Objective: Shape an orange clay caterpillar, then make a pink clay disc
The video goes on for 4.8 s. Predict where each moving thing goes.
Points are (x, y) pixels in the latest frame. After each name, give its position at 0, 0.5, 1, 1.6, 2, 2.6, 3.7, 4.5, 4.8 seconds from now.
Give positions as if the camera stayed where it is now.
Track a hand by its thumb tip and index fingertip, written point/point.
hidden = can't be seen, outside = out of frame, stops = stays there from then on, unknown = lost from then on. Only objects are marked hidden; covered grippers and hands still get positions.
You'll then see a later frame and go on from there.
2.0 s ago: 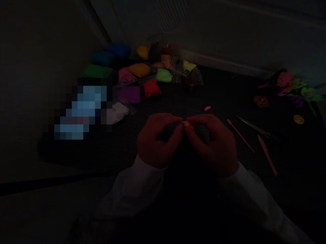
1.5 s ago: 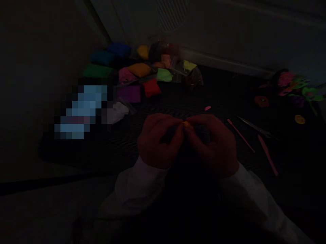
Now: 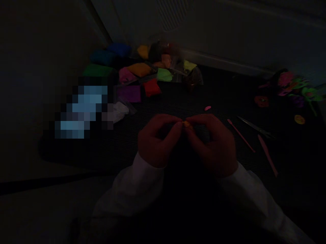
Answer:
orange clay caterpillar: (186, 125) (185, 125) (192, 121) (192, 130) (190, 130) (192, 124) stops
left hand: (179, 126)/(182, 122) (178, 125)/(181, 120) (192, 135)/(191, 119) (192, 136)/(191, 123) (190, 133)/(186, 119) (190, 135)/(186, 121) (188, 127)/(185, 121) stops
right hand: (189, 131)/(187, 122) (189, 131)/(187, 122) (194, 127)/(196, 116) (199, 125)/(193, 116) (198, 128)/(190, 121) (197, 127)/(194, 121) (199, 125)/(196, 119) (194, 128)/(193, 121) (194, 130)/(193, 118)

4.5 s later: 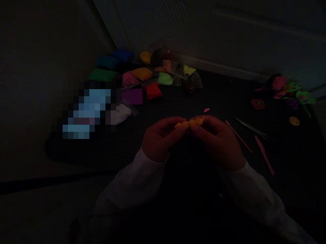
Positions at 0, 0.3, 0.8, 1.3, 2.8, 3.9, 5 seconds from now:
orange clay caterpillar: (190, 123) (190, 123) (190, 124) (190, 125) (195, 125) (196, 129) (193, 126)
left hand: (187, 128)/(185, 121) (187, 128)/(184, 121) (189, 131)/(184, 121) (188, 130)/(184, 121) (184, 136)/(184, 122) (185, 141)/(189, 126) (182, 137)/(184, 121)
right hand: (193, 128)/(192, 121) (193, 130)/(192, 119) (195, 129)/(194, 119) (195, 131)/(193, 119) (200, 132)/(199, 119) (198, 135)/(195, 125) (202, 130)/(202, 119)

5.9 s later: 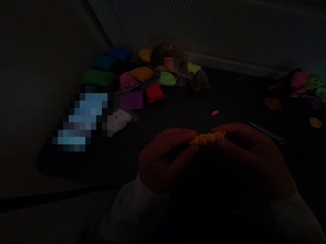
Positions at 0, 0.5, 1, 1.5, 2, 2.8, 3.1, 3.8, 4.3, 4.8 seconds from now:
orange clay caterpillar: (207, 138) (207, 138) (207, 138) (204, 135) (205, 138) (200, 143) (200, 143) (199, 143) (200, 143) (197, 144)
left hand: (194, 151)/(197, 136) (192, 151)/(196, 136) (193, 152)/(196, 136) (199, 155)/(197, 141) (190, 154)/(195, 138) (191, 152)/(202, 143) (190, 153)/(201, 145) (190, 154)/(199, 145) (188, 152)/(196, 144) (189, 147)/(188, 138)
right hand: (215, 144)/(214, 132) (214, 144)/(213, 132) (216, 144)/(214, 130) (207, 148)/(202, 133) (205, 151)/(201, 138) (200, 159)/(195, 148) stops

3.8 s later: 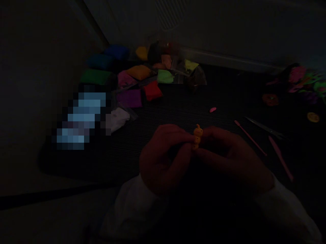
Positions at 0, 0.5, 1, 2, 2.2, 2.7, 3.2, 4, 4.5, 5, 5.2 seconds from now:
orange clay caterpillar: (197, 139) (197, 139) (194, 140) (194, 141) (195, 142) (195, 143) (195, 143) (195, 142) (195, 143) (196, 145) (200, 149)
left hand: (188, 149)/(196, 141) (185, 148)/(193, 139) (187, 143)/(185, 134) (189, 143)/(185, 134) (189, 144)/(186, 135) (190, 143)/(186, 135) (189, 143)/(186, 134) (190, 143)/(187, 135) (188, 144)/(186, 135) (185, 140)/(184, 134) (182, 138)/(184, 129)
right hand: (196, 153)/(193, 143) (197, 153)/(193, 142) (195, 153)/(191, 143) (201, 146)/(188, 141) (201, 143)/(188, 140) (200, 144)/(189, 142) (200, 143)/(189, 140) (200, 143)/(189, 138) (200, 143)/(189, 139) (201, 143)/(188, 138) (202, 144)/(189, 140)

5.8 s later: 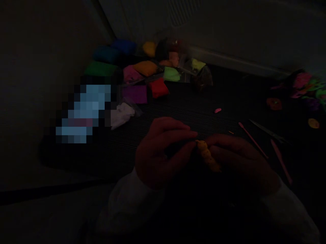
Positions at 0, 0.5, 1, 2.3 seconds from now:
left hand: (187, 147)/(196, 135) (187, 146)/(198, 139) (189, 146)/(197, 139) (200, 142)/(200, 135)

